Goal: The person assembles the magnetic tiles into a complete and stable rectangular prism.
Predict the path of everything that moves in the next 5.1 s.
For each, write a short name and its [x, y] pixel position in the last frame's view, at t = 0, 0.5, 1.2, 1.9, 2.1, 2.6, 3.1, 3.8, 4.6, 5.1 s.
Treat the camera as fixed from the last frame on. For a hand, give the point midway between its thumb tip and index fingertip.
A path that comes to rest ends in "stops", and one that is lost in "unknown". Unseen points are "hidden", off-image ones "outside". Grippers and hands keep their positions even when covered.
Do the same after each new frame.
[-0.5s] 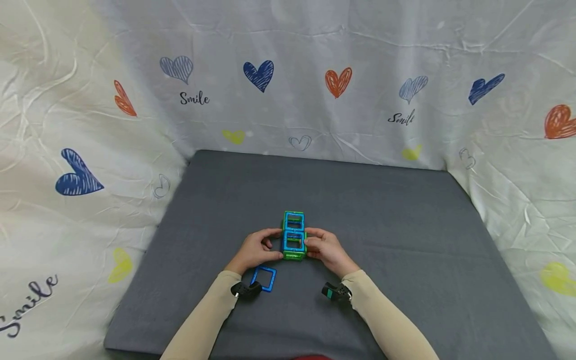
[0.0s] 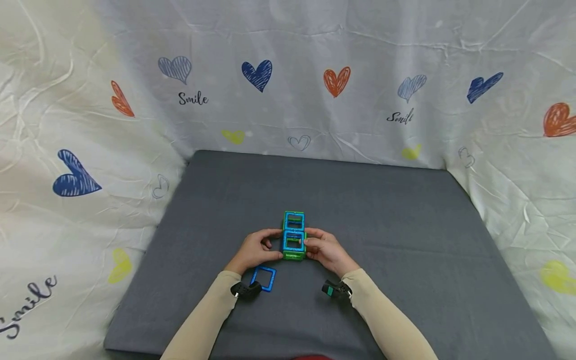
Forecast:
blue square magnetic tile: [264, 279] [264, 279] [264, 279] [264, 279] [264, 279] [262, 279] [265, 279] [301, 281] [324, 254] [321, 240]
right hand: [300, 236] [306, 238] [298, 265] [272, 281] [264, 288] [257, 288] [262, 287] [298, 286] [323, 252] [317, 237]

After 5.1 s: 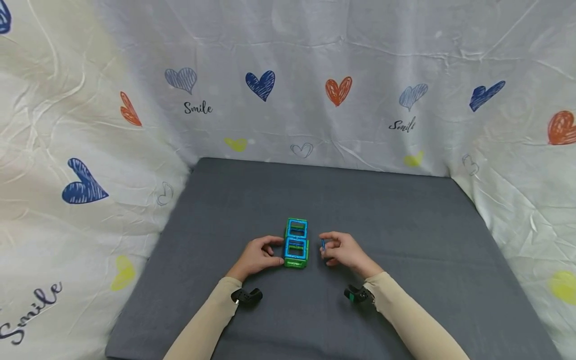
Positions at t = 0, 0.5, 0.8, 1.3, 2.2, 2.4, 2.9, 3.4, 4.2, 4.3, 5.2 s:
blue and green magnetic tile box: [297, 243] [297, 243] [297, 243] [296, 243] [297, 243] [298, 243] [297, 243] [297, 243] [310, 242] stops
blue square magnetic tile: [323, 247] [316, 234] [314, 234] [309, 231] [309, 232] [309, 232] [309, 233] [309, 234] [319, 252] stops
left hand: [281, 251] [282, 251] [282, 251] [281, 251] [283, 253] [282, 253] [286, 246] [290, 246] [288, 231] [289, 229] [305, 242]
right hand: [319, 244] [313, 228] [311, 227] [307, 224] [305, 227] [306, 227] [310, 220] [303, 219] [329, 238] [329, 240] [316, 245]

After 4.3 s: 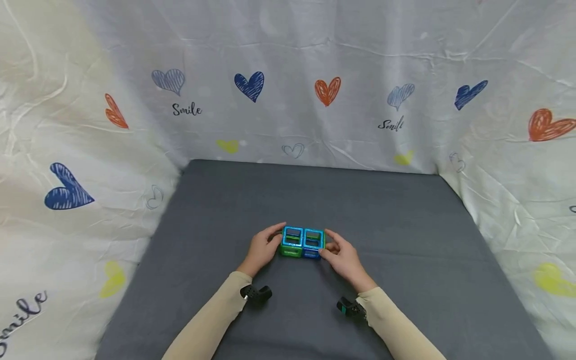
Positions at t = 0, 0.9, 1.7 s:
left hand: [282, 229] [298, 242] [299, 245]
right hand: [321, 240] [309, 245] [310, 246]

